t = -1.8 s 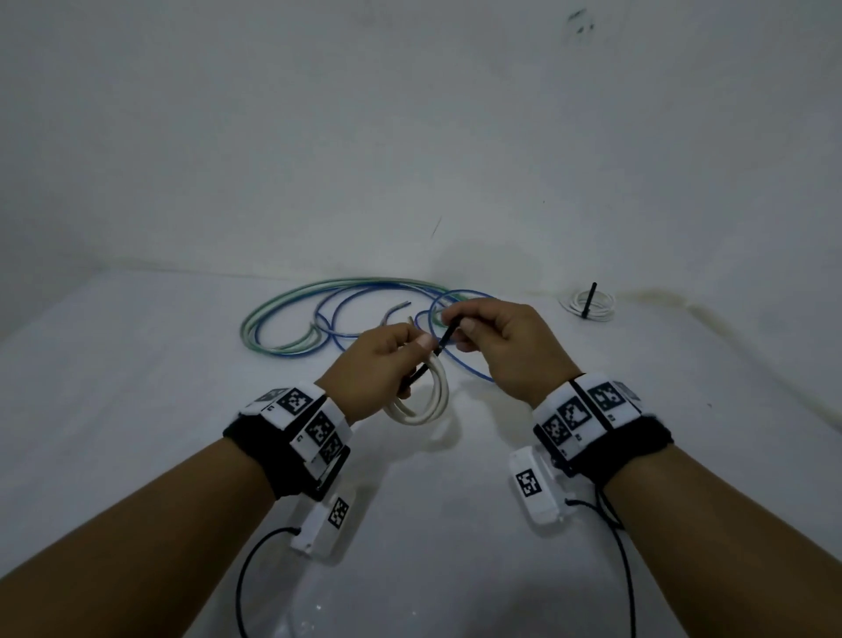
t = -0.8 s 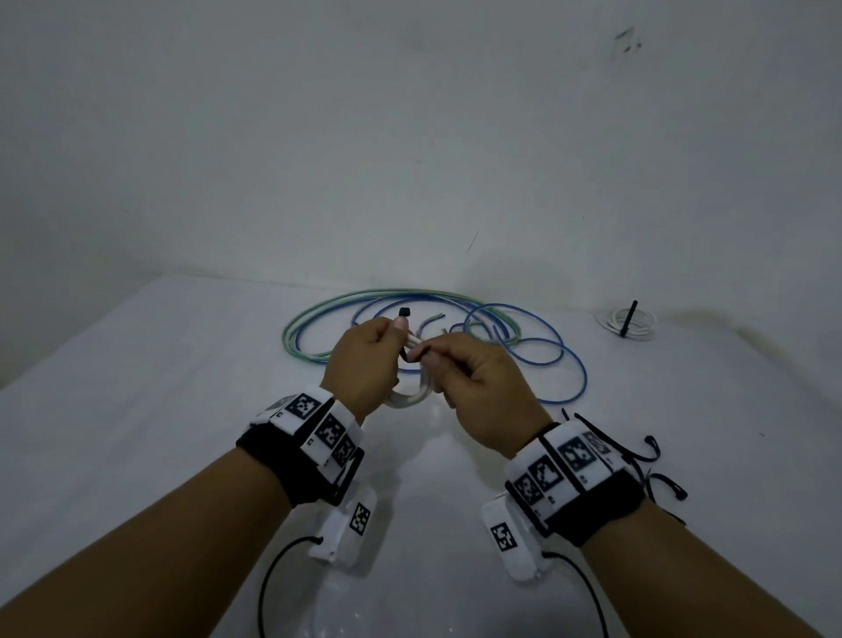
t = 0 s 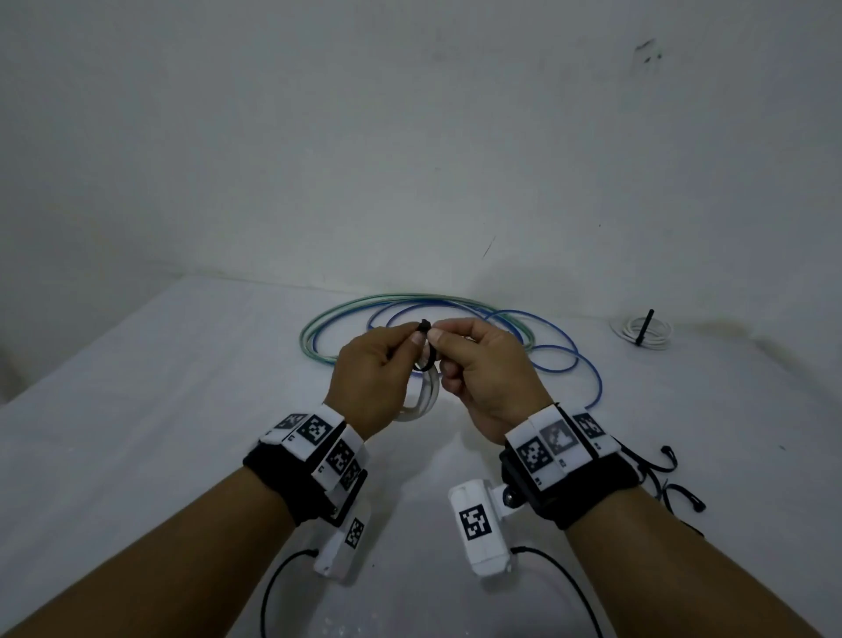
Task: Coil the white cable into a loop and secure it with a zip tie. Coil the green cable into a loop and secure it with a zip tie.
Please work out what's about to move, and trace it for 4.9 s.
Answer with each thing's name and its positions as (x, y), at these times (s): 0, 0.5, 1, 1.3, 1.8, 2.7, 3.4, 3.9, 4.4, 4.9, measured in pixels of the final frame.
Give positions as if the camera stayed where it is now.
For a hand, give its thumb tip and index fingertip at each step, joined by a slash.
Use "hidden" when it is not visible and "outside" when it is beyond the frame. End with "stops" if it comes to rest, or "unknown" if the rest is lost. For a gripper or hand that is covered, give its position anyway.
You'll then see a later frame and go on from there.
white cable coil: (422, 395) (423, 404) (413, 398) (420, 397) (423, 383) (645, 353) (666, 359) (679, 362) stops
black zip tie: (426, 346) (441, 347) (442, 324) (450, 322) (445, 313) hidden hidden (723, 374) stops
green cable: (388, 297) (388, 297) (388, 297) (388, 297) (388, 297) (388, 297) (388, 297) (388, 297) (410, 297) (419, 285)
left hand: (418, 331)/(429, 347) (424, 350)/(429, 369) (421, 347)/(428, 347) (424, 344)/(432, 345) (413, 320)/(423, 335) (538, 364)/(527, 349) (536, 375)/(541, 349) (394, 322)/(389, 317) (363, 312)/(360, 313) (380, 278)/(382, 277)
right hand: (434, 335)/(430, 334) (453, 323)/(448, 324) (457, 302)/(449, 307) (471, 296)/(462, 298) (439, 367)/(432, 357) (650, 366)/(656, 368) (670, 349)/(673, 360) (509, 326)/(519, 334) (468, 317)/(479, 325) (453, 290)/(451, 265)

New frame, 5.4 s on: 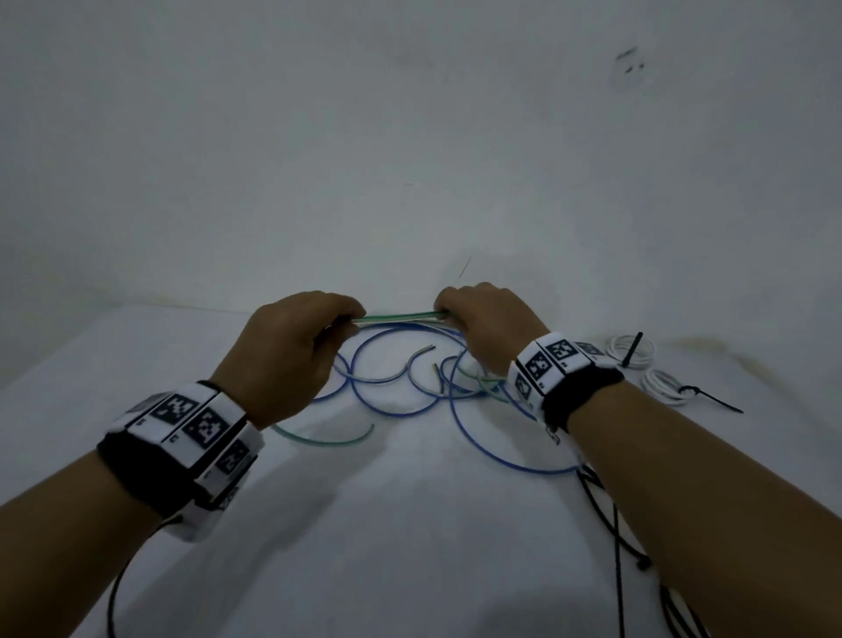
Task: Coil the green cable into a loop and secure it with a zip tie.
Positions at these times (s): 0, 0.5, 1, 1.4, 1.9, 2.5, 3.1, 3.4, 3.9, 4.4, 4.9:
green cable: (399, 317) (390, 291) (401, 285) (388, 310) (420, 313) (392, 286) (397, 306) (388, 342) (385, 365) (381, 371) (377, 375)
left hand: (351, 325)/(356, 315) (362, 342)/(356, 295) (337, 288)/(338, 289) (358, 343)/(350, 300) (360, 313)/(366, 313) (375, 336)/(365, 253) (367, 325)/(375, 337) (379, 318)/(376, 297) (383, 335)/(370, 327) (384, 368)/(388, 342) (378, 356)/(392, 345)
right hand: (452, 315)/(443, 317) (438, 287)/(421, 279) (485, 295)/(466, 294) (452, 307)/(439, 301) (481, 320)/(474, 319) (423, 342)/(426, 340) (414, 327)/(421, 316) (383, 358)/(384, 343) (383, 340)/(376, 328) (397, 355)/(395, 360) (388, 367)/(380, 351)

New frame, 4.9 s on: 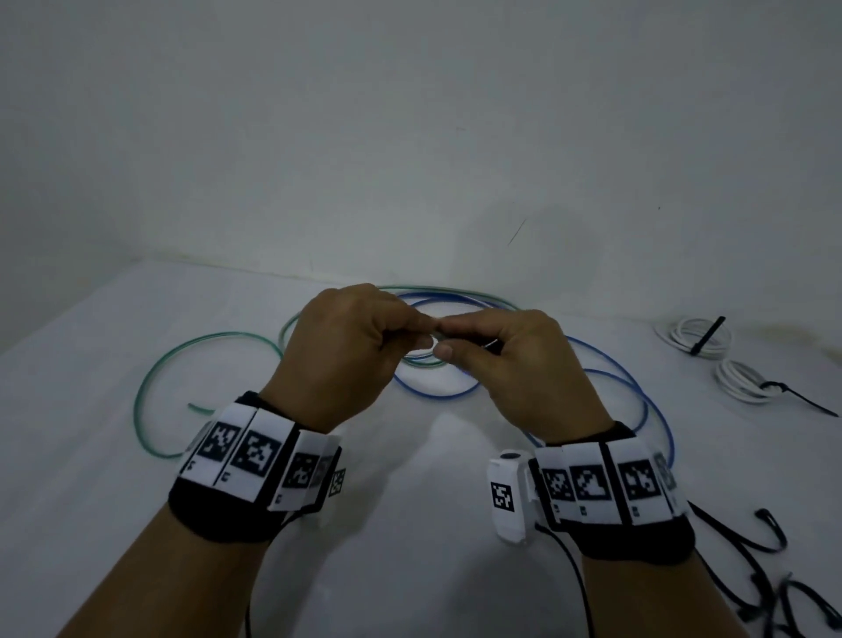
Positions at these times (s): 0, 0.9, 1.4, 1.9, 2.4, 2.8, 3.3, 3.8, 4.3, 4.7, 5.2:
green cable: (424, 353) (435, 348) (438, 304) (447, 316) (428, 308) (442, 307) (429, 326) (449, 324) (426, 304) (442, 314) (423, 317)
left hand: (426, 331)/(443, 318) (434, 321)/(439, 312) (420, 287)/(433, 298) (427, 302)/(440, 286) (405, 281)/(412, 304) (407, 294)/(415, 274) (420, 315)/(429, 296) (412, 300)/(413, 279) (408, 285)/(416, 281) (421, 295)/(422, 277) (406, 296)/(409, 305)
right hand: (437, 345)/(428, 324) (444, 331)/(433, 312) (458, 314)/(456, 304) (471, 302)/(467, 289) (455, 316)/(450, 305) (472, 304)/(463, 298) (446, 315)/(451, 277) (469, 319)/(466, 311) (444, 316)/(442, 295) (470, 303)/(464, 294) (445, 318)/(447, 282)

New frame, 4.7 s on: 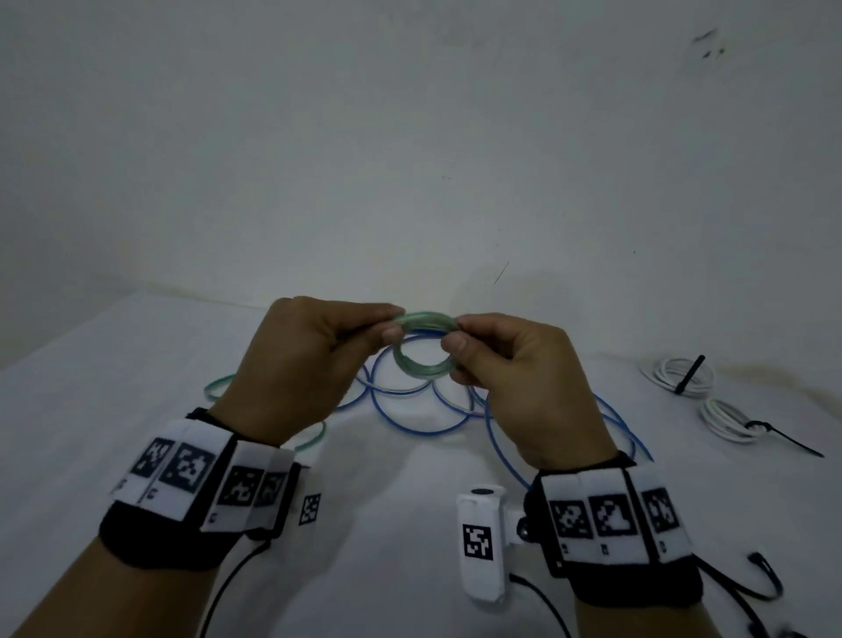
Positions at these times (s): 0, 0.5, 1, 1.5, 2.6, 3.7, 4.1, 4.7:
green cable: (425, 345) (407, 348) (439, 317) (409, 359) (437, 306) (404, 378) (434, 337) (421, 370)
left hand: (404, 325)/(406, 309) (390, 327)/(394, 336) (402, 317)/(413, 294) (402, 345)/(409, 335) (408, 321)/(420, 296) (405, 341)/(413, 345) (402, 316)/(416, 301) (402, 341)/(409, 348)
right hand: (452, 334)/(447, 325) (429, 350)/(432, 315) (467, 321)/(464, 312) (426, 351)/(419, 326) (453, 323)/(447, 312) (415, 355)/(405, 335) (469, 323)/(462, 323) (432, 345)/(422, 325)

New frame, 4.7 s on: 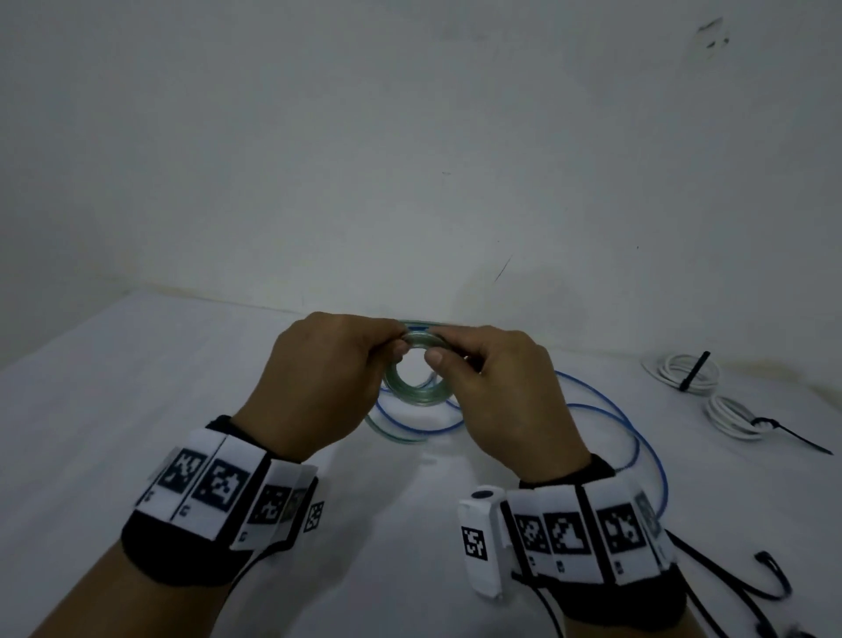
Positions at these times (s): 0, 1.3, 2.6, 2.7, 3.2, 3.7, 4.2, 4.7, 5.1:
green cable: (420, 368) (412, 358) (485, 389) (512, 411) (651, 528) (643, 534) (607, 538) (579, 526) (567, 532)
black zip tie: (741, 583) (741, 583) hidden hidden (734, 578) (752, 503) (656, 559) (631, 594) (581, 596)
left hand: (401, 339)/(408, 346) (393, 341)/(405, 319) (459, 355)/(474, 383) (488, 373)/(494, 414) (627, 474)/(629, 527) (619, 478)/(626, 513) (591, 477)/(594, 508) (571, 465)/(569, 432) (558, 458)/(582, 464)
right hand: (431, 343)/(421, 322) (433, 339)/(422, 330) (572, 385)/(562, 419) (637, 424)/(634, 443) (773, 565)/(826, 588) (753, 447)/(743, 441) (613, 434)/(604, 426) (576, 444)/(567, 438) (568, 445)/(548, 429)

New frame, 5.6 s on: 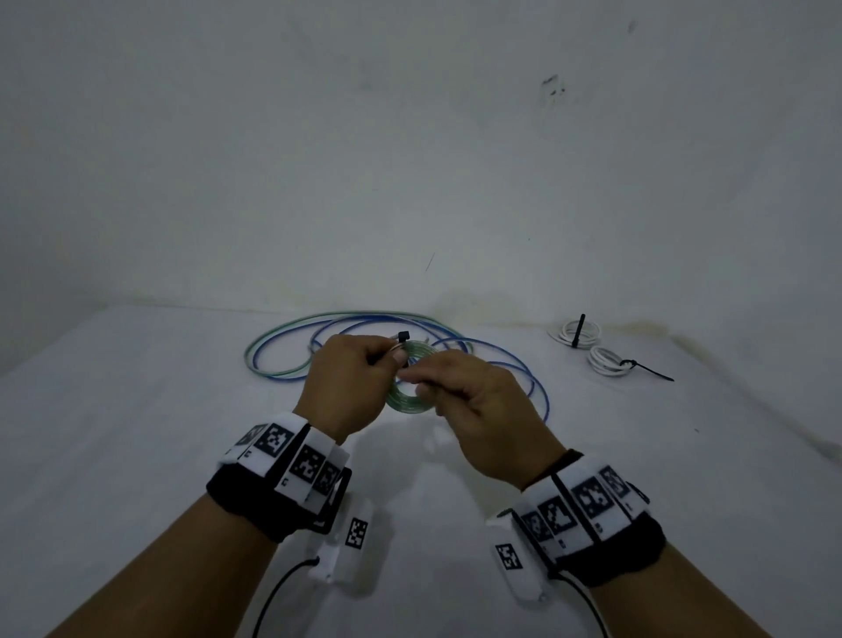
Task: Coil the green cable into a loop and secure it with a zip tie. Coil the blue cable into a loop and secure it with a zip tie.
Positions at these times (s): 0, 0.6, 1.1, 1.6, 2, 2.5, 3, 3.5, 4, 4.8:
green cable: (412, 381) (418, 391) (425, 416) (440, 418) (433, 412) (422, 416) (425, 410) (435, 378) (501, 360) (602, 351)
black zip tie: (401, 345) (423, 370) (428, 371) (454, 355) (442, 347) (445, 338) (448, 336) (443, 316) (516, 320) hidden
left hand: (401, 346)/(411, 362) (412, 355)/(424, 334) (422, 374)/(443, 361) (428, 380)/(451, 368) (418, 374)/(440, 362) (426, 372)/(440, 358) (431, 368)/(437, 372) (417, 340)/(424, 361) (481, 339)/(470, 355) (525, 416)/(527, 392)
right hand: (424, 384)/(401, 372) (430, 368)/(421, 370) (439, 357)/(439, 349) (469, 307)/(465, 311) (431, 352)/(436, 351) (430, 353)/(433, 352) (443, 332)/(448, 341) (445, 349)/(456, 338) (496, 384)/(496, 377) (619, 360)/(615, 367)

